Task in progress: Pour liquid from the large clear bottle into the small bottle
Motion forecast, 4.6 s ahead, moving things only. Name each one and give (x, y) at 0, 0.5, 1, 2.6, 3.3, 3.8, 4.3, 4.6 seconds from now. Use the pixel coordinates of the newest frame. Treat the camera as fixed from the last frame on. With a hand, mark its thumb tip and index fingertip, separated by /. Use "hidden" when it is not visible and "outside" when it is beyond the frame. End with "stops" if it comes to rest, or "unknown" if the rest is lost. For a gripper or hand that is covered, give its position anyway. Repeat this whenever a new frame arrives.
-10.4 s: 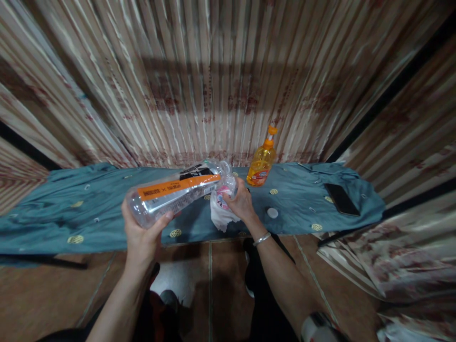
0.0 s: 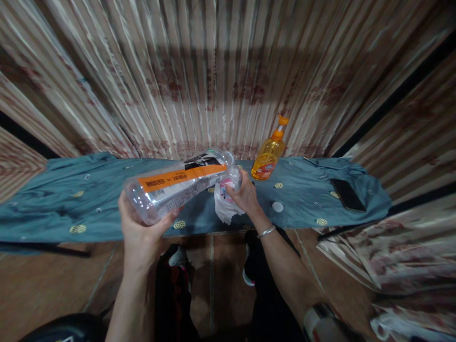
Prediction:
left hand: (181, 209)/(140, 183) (181, 209)/(140, 182) (182, 210)/(139, 182) (181, 211)/(132, 182) (180, 206)/(132, 181) stops

